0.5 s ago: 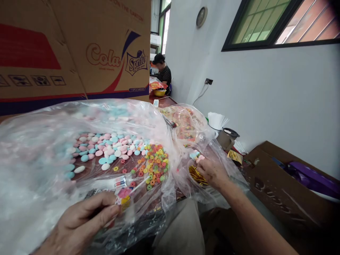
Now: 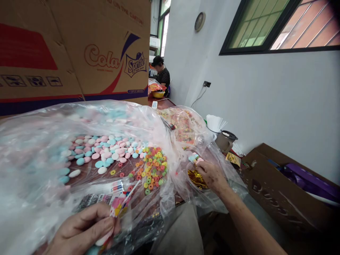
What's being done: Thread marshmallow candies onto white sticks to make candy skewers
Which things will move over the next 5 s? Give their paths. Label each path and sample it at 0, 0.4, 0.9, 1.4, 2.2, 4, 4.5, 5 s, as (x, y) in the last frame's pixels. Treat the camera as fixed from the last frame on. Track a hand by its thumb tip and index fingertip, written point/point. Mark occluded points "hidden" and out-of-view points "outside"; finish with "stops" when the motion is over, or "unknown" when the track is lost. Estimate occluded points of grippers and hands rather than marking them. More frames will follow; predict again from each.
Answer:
wrapped marshmallow candy skewer: (119, 216) (124, 220) (129, 225) (127, 226) (113, 250) outside hidden hidden
clear printed candy wrapper: hidden hidden hidden hidden hidden hidden (117, 199) (109, 202)
right hand: (197, 165)/(198, 173) (199, 165)/(195, 168) (140, 200)/(138, 193) (143, 202)/(140, 215) (139, 231)/(134, 229) outside (125, 194)/(125, 188) unknown

